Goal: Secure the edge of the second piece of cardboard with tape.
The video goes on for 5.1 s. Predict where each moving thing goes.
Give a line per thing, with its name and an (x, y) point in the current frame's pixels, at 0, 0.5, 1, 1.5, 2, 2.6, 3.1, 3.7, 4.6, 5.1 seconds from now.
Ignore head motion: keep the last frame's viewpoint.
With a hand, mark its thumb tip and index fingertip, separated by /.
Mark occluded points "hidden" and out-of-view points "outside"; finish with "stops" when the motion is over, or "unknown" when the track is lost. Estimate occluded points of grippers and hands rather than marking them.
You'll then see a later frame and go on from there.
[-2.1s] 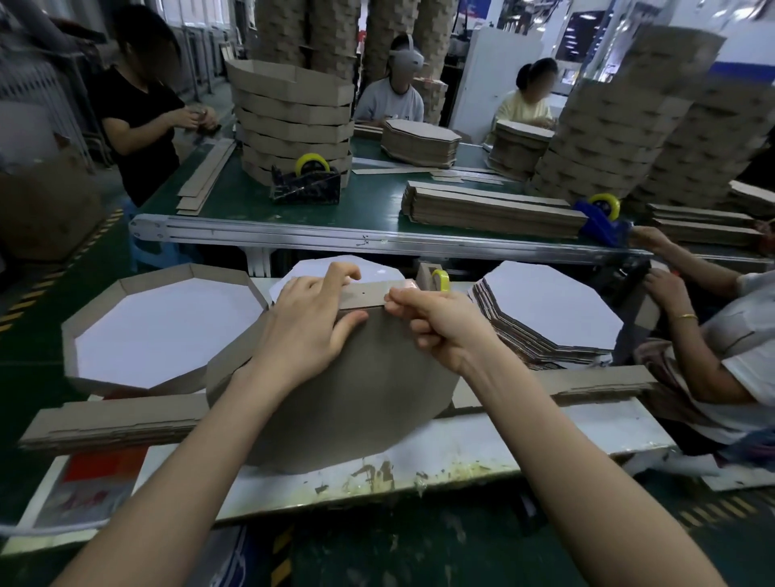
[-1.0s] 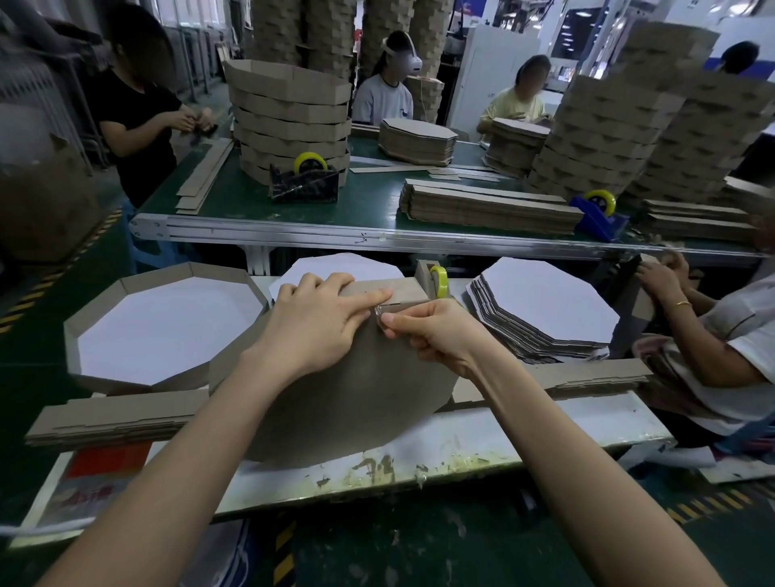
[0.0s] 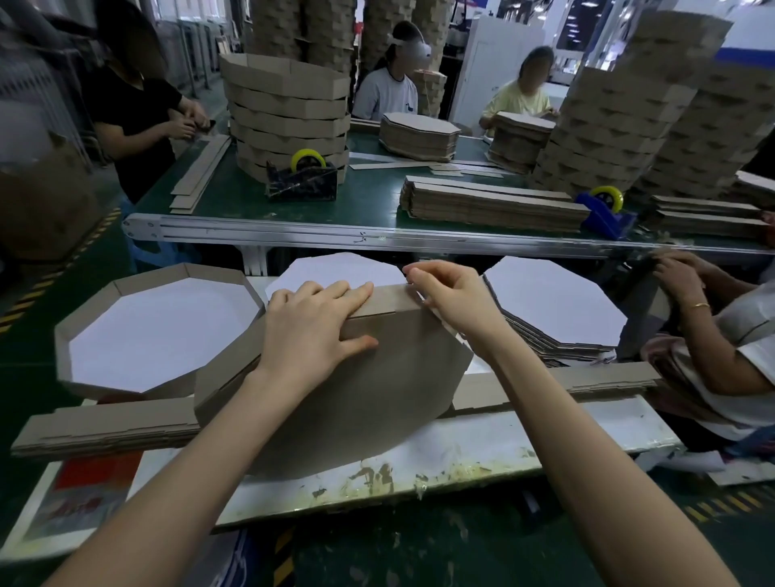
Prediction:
polygonal cardboard tray with rim strip: (341, 382) (342, 380) (347, 373) (337, 375) (334, 378) (353, 355) (373, 328) (372, 316) (369, 324) (345, 356)
piece of clear tape: hidden hidden hidden hidden hidden hidden hidden (449, 296) (453, 321) (403, 254)
left hand: (383, 330)/(372, 274) (424, 335)/(412, 247) (339, 347)/(300, 260) (342, 330)/(323, 273) (343, 320)/(344, 293) (383, 305)/(385, 284) (387, 286)/(398, 271) (385, 277)/(394, 268) (382, 285)/(391, 274) (363, 297)/(366, 278)
right hand: (412, 271)/(402, 272) (405, 285)/(394, 302) (390, 274)/(394, 289) (377, 285)/(375, 292) (374, 292)/(372, 299) (453, 296)/(450, 303) (450, 313)/(454, 312) (457, 303)/(454, 307) (451, 328)/(450, 328) (413, 260)/(408, 254)

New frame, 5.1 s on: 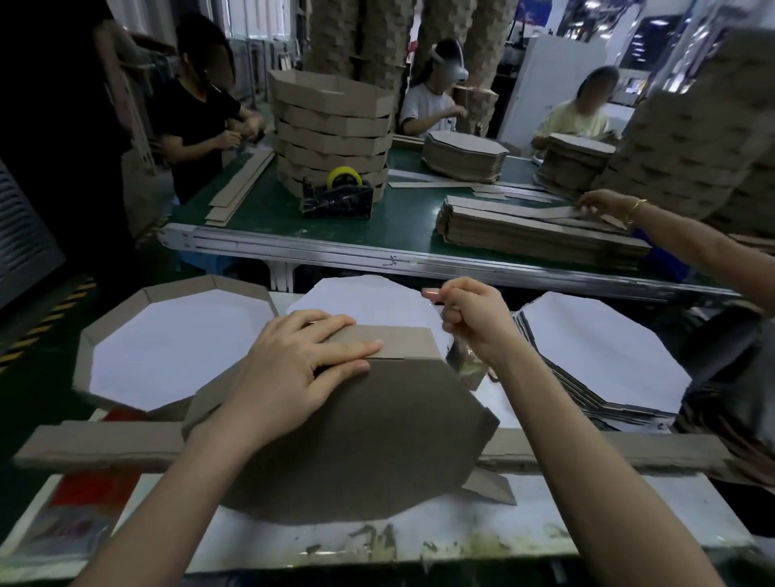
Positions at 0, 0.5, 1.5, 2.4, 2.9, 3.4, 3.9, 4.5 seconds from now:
polygonal cardboard tray with rim strip: (345, 424) (329, 451) (323, 452) (338, 440) (339, 438) (373, 438) (346, 445) (349, 448)
piece of clear tape: (430, 294) (371, 348) (364, 378) hidden hidden hidden hidden hidden
left hand: (373, 355)/(381, 328) (354, 369)/(347, 291) (339, 364)/(368, 333) (388, 382)/(383, 360) (392, 416)/(379, 310) (403, 403)/(371, 311) (350, 402)/(320, 307) (370, 391)/(381, 356)
right hand: (441, 302)/(436, 296) (404, 365)/(380, 350) (425, 421)/(406, 435) (403, 331)/(404, 356) (399, 329)/(400, 360) (419, 334)/(427, 373) (392, 345)/(393, 353) (394, 349)/(392, 355)

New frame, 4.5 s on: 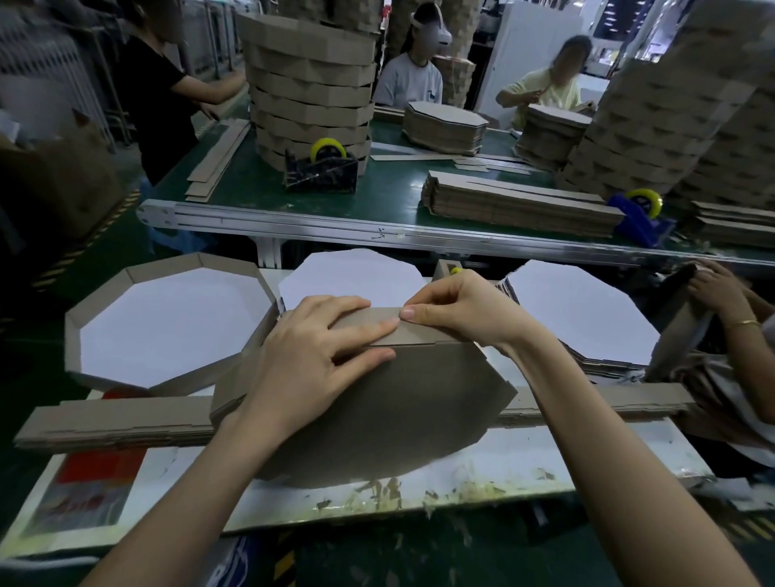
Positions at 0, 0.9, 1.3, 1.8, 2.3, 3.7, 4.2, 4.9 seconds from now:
polygonal cardboard tray with rim strip: (366, 399) (393, 344) (393, 335) (391, 344) (394, 346) (366, 404) (366, 403) (370, 394)
piece of clear tape: hidden hidden hidden (471, 317) (480, 329) (399, 329) (397, 339) (405, 339)
left hand: (385, 344)/(391, 314) (398, 292)/(412, 278) (392, 283)/(403, 264) (393, 289)/(400, 274) (393, 291)/(401, 275) (377, 333)/(393, 299) (381, 325)/(413, 307) (418, 313)/(415, 305)
right hand: (401, 308)/(399, 315) (464, 320)/(470, 321) (461, 306)/(463, 311) (473, 327)/(470, 337) (480, 336)/(477, 346) (436, 344)/(408, 329) (440, 357)/(404, 350) (443, 346)/(410, 347)

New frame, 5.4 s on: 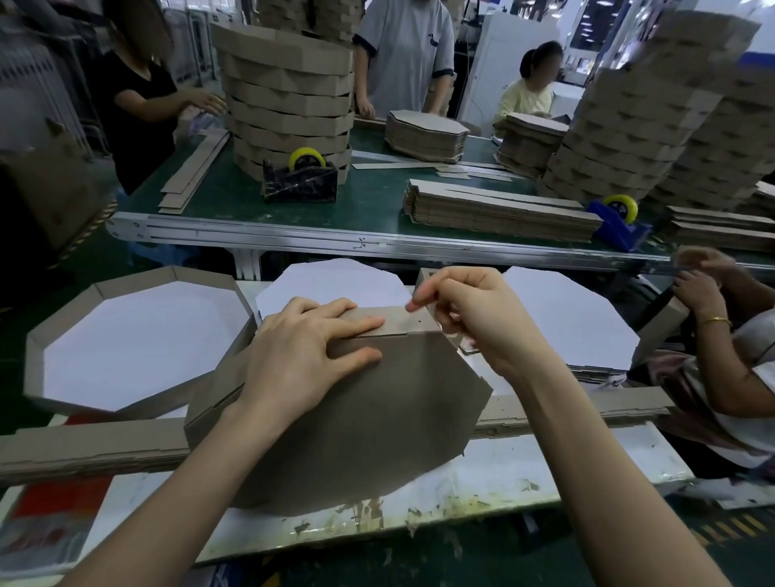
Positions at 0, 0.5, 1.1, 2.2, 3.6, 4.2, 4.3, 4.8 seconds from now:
polygonal cardboard tray with rim strip: (341, 411) (346, 407) (331, 404) (309, 423) (352, 368) stops
piece of clear tape: hidden hidden hidden hidden hidden (453, 322) (453, 330) (441, 340)
left hand: (381, 348)/(380, 310) (424, 364)/(400, 289) (302, 379)/(276, 311) (311, 377)/(301, 319) (364, 309)/(373, 290) (360, 307)/(368, 293) stops
right hand: (443, 301)/(417, 307) (410, 297)/(407, 331) (385, 295)/(385, 308) (342, 326)/(346, 336) (447, 327)/(451, 327) (455, 329)/(453, 337) (451, 343)/(452, 348) (434, 348)/(434, 354)

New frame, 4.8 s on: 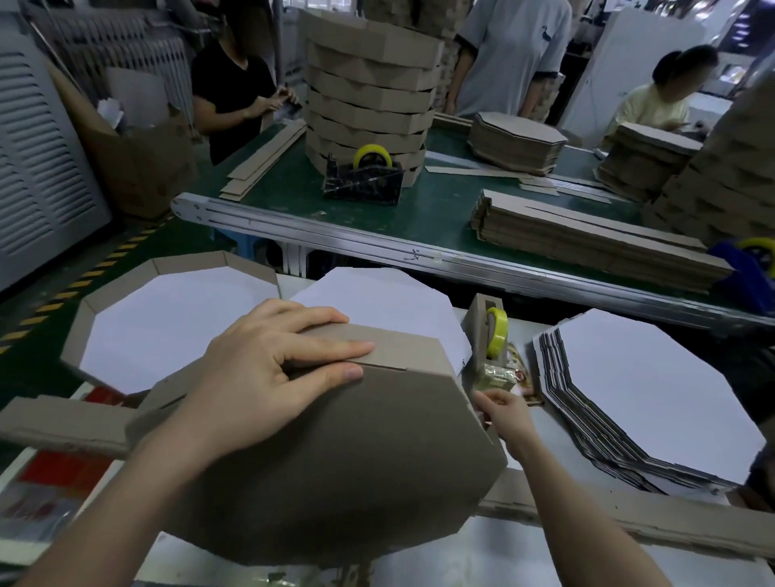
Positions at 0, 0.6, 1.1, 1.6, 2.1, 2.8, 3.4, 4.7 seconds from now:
polygonal cardboard tray with rim strip: (321, 445) (265, 498) (235, 525) (232, 524) (244, 523) (241, 512) (275, 498) (268, 501)
piece of clear tape: (484, 387) (392, 282) (319, 403) (318, 433) (325, 419) hidden hidden hidden
left hand: (356, 373)/(376, 349) (298, 385)/(325, 345) (287, 405)/(294, 326) (277, 404)/(323, 366) (292, 401)/(333, 371) (337, 402)/(349, 363) (334, 435)/(323, 333) (238, 468)/(241, 352)
right hand: (474, 395)/(473, 403) (411, 300)/(395, 287) (363, 422)/(342, 397) (359, 453)/(318, 430) (325, 443)/(351, 368) (339, 423)/(352, 431) (400, 381)/(409, 345) (329, 372)/(332, 364)

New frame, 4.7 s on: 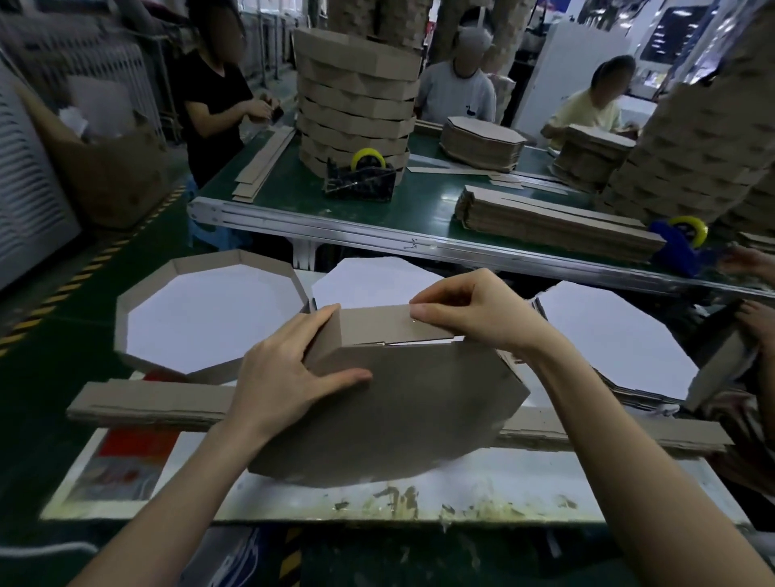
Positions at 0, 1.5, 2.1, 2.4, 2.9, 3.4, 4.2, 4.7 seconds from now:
polygonal cardboard tray with rim strip: (381, 399) (408, 373) (419, 347) (416, 347) (418, 350) (418, 343) (403, 376) (402, 383)
piece of clear tape: hidden hidden hidden (496, 316) (501, 336) (506, 340) (460, 260) (426, 294)
left hand: (368, 371)/(338, 305) (418, 335)/(436, 318) (413, 310)/(427, 293) (413, 311)/(426, 293) (416, 314)/(429, 294) (418, 305)/(432, 287) (429, 303)/(435, 303) (415, 286)/(421, 295)
right hand: (413, 309)/(409, 306) (501, 319)/(497, 322) (492, 335)/(499, 336) (499, 319)/(498, 323) (499, 345)/(498, 353) (504, 345)/(505, 349) (464, 267)/(460, 265) (434, 293)/(428, 290)

